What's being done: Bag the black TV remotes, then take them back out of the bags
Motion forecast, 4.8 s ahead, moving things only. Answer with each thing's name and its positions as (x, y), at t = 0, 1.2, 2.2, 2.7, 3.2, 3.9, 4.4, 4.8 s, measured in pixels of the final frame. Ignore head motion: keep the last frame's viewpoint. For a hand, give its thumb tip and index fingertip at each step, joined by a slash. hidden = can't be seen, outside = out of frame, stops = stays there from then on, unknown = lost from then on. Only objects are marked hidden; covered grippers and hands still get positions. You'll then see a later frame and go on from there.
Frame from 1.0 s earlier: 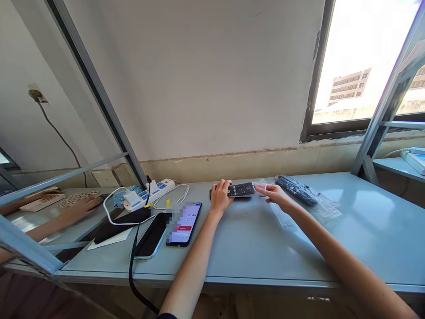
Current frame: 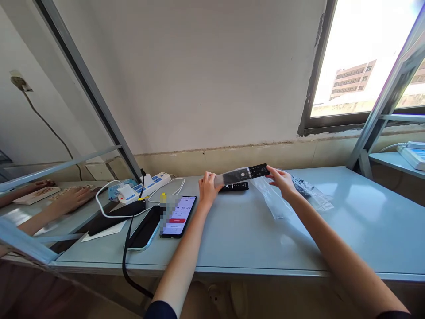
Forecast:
black TV remote: (246, 174) (233, 194) stops
clear plastic bag: (232, 177) (226, 175) (254, 191) (244, 189) (262, 171) (268, 193) (272, 194) (272, 194)
left hand: (219, 184)/(218, 179) (213, 183)/(216, 187) (232, 184)/(239, 184) (225, 181)/(233, 175) (240, 185)/(245, 174) (262, 207)/(263, 204) (263, 208)/(268, 204) (273, 219)/(276, 217)
right hand: (265, 168)/(265, 170) (242, 197)/(247, 191) (257, 173)/(251, 187) (249, 190)/(246, 189) (266, 173)/(263, 172) (269, 192)/(265, 189) (275, 189)/(268, 187) (275, 187)/(268, 186)

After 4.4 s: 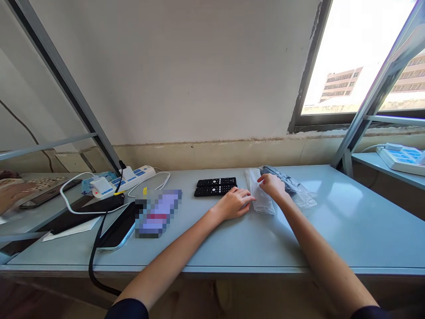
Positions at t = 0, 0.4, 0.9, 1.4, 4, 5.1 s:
black TV remote: (281, 181) (281, 181) (281, 181) (279, 180) hidden (172, 182)
clear plastic bag: (290, 187) (290, 187) (290, 187) (290, 186) hidden (201, 176)
left hand: (249, 204)/(254, 201) (259, 216)/(261, 213) (261, 219)/(263, 216) (261, 220)/(263, 216) (222, 181)/(227, 167) (228, 185)/(216, 176)
right hand: (263, 185)/(256, 183) (262, 184)/(256, 182) (260, 180)/(254, 179) (264, 177)/(260, 175) unknown

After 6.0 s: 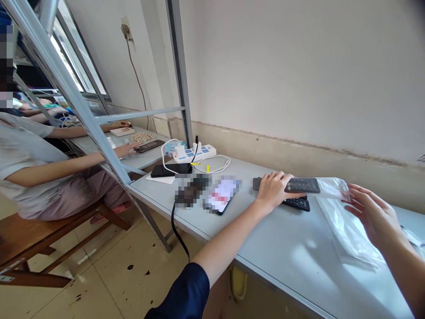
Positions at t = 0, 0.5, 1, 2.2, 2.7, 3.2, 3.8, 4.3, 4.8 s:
black TV remote: (288, 185) (287, 186) (291, 188) (299, 196) (321, 190) (301, 200) (280, 212) (286, 213) (286, 213)
clear plastic bag: (313, 186) (312, 187) (318, 192) (322, 201) (307, 187) (349, 217) outside outside (391, 200)
left hand: (302, 194)/(291, 181) (302, 193)/(292, 180) (303, 198)/(297, 183) (309, 207)/(306, 191) (289, 188)/(289, 179) (302, 232)/(288, 230) (281, 312)/(279, 311) (314, 271)/(315, 269) (293, 236)/(293, 215)
right hand: (347, 190)/(345, 188) (345, 190)/(340, 191) (348, 191)/(337, 192) (326, 204)/(333, 210) (355, 194)/(353, 197) unknown

